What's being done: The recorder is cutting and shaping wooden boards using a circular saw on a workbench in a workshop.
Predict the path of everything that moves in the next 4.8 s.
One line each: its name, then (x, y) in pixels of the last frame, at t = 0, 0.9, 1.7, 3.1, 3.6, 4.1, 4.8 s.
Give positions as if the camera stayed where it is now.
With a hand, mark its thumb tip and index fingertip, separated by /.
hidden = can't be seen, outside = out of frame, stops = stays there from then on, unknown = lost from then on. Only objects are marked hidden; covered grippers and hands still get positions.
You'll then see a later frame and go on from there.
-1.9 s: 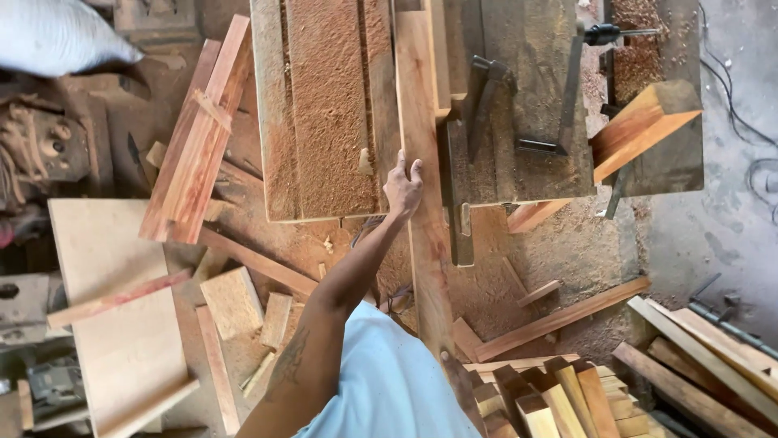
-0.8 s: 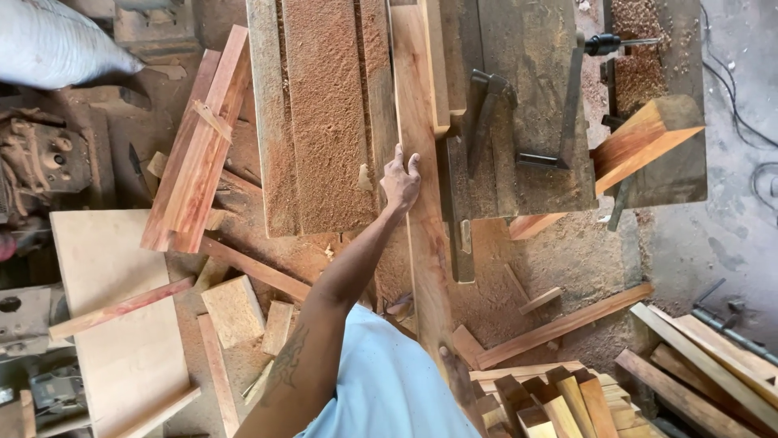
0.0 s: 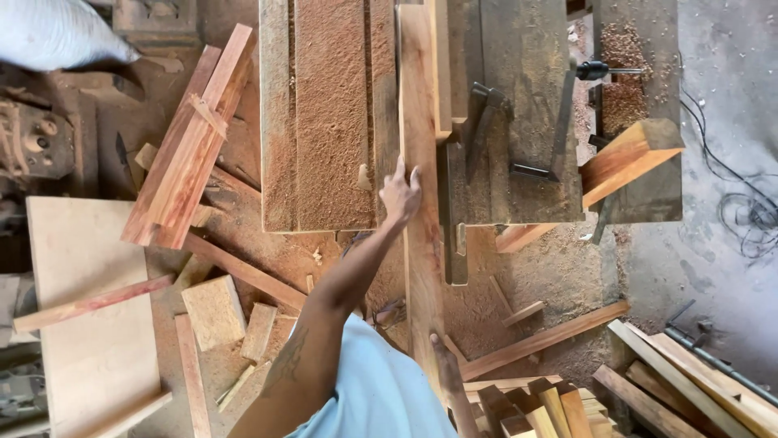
long reddish-tan wooden board: (422, 209) (425, 190) (429, 188) (427, 178) (433, 173) (423, 165) (423, 149)
left hand: (419, 166)/(398, 151) (422, 158)/(400, 145) (423, 151)/(403, 138) (427, 164)/(407, 151) (426, 156)/(409, 143) (424, 176)/(407, 167) (432, 179)/(413, 170)
right hand: (435, 337)/(435, 333) (437, 322)/(437, 318) (444, 350)/(443, 340) (451, 325)/(449, 317) (445, 354)/(429, 367) (439, 334)/(425, 359) (445, 322)/(430, 346)

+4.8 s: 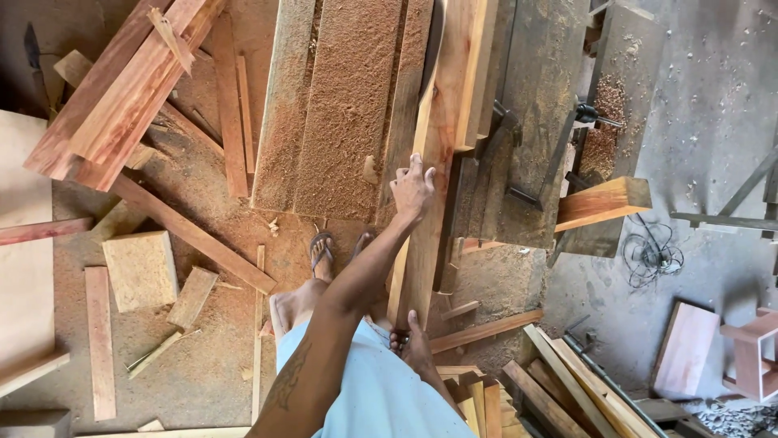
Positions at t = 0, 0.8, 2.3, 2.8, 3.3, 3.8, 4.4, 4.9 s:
long reddish-tan wooden board: (435, 134) (440, 128) (445, 119) (447, 103) (445, 100) (449, 93) (451, 75) (456, 72)
left hand: (434, 167)/(415, 152) (433, 166)/(415, 151) (428, 193)/(415, 179) (428, 180)/(414, 165) (427, 179)/(415, 166) (415, 251)/(411, 207) (412, 250)/(416, 199) (418, 233)/(421, 185)
right hand: (414, 309)/(394, 330) (419, 301)/(399, 320) (423, 278)/(401, 296) (424, 265)/(404, 287) (425, 254)/(405, 275) (429, 244)/(408, 262) (432, 227)/(408, 244) (423, 246)/(442, 214)

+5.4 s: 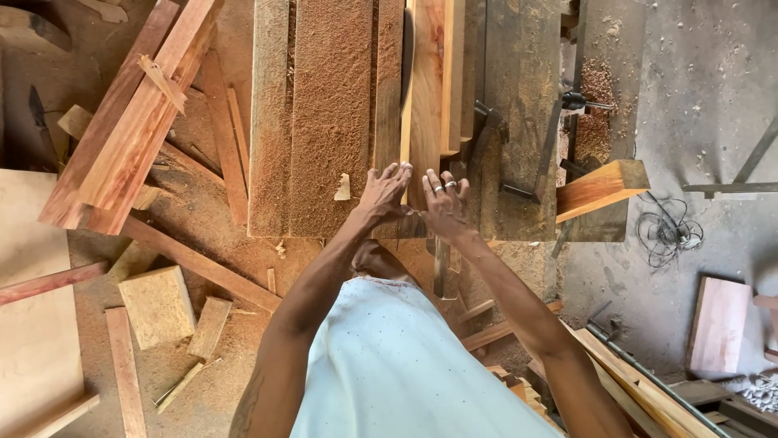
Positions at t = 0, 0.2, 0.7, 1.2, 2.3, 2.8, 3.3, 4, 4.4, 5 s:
long reddish-tan wooden board: (427, 55) (425, 50) (424, 41) (426, 37) (428, 38) (424, 37) (423, 28) outside outside (428, 18)
left hand: (411, 215)/(407, 165) (410, 211)/(407, 160) (409, 198)/(406, 147) (412, 184)/(407, 149) (323, 163)/(322, 153) (256, 178)/(254, 188) stops
right hand: (419, 209)/(427, 179) (423, 200)/(426, 173) (432, 186)/(428, 165) (428, 176)/(426, 147) (430, 163)/(430, 130) (426, 157)/(428, 121) (428, 147)/(428, 114) (427, 141)/(430, 103) (427, 134)/(431, 98) (428, 129)/(430, 97)

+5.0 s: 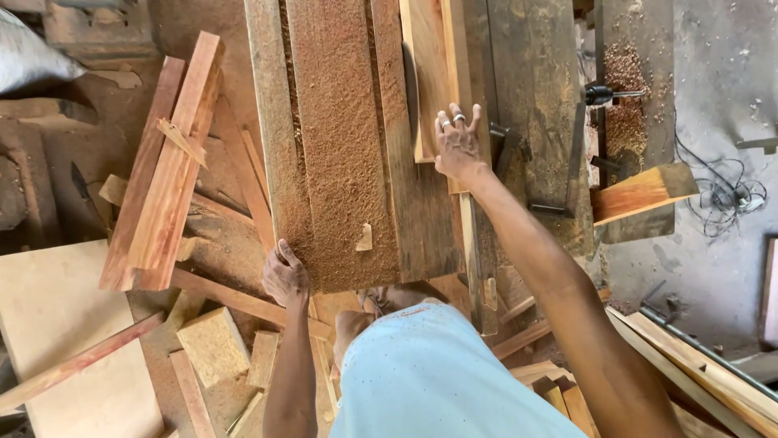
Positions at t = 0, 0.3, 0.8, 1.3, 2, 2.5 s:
long reddish-tan wooden board: (427, 36) (428, 39) (423, 29) (426, 38) outside outside
left hand: (282, 240)/(282, 247) (282, 241)/(278, 247) (281, 244)/(279, 249) (282, 244)/(281, 252) (282, 241)/(282, 249) (289, 260)/(286, 266)
right hand: (445, 153)/(442, 119) (448, 149)/(445, 115) (447, 142)/(444, 105) (443, 133)/(440, 97) (441, 86)/(434, 46) outside

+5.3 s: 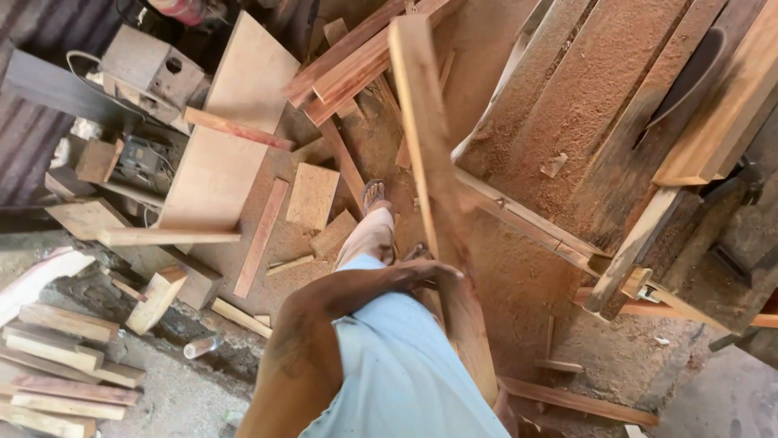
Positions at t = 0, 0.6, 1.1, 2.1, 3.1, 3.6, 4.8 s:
long reddish-tan wooden board: (440, 207) (406, 91) outside (414, 18) (552, 35) stops
thick orange wooden plank: (681, 311) (681, 311) (681, 311) (681, 311) (681, 311) (681, 311) (628, 387)
left hand: (459, 280)/(456, 281) (403, 90)/(414, 102) (404, 41)/(387, 36) (342, 114)/(329, 82) (648, 219)/(686, 210) (510, 316)/(528, 314) (444, 279)/(441, 271)

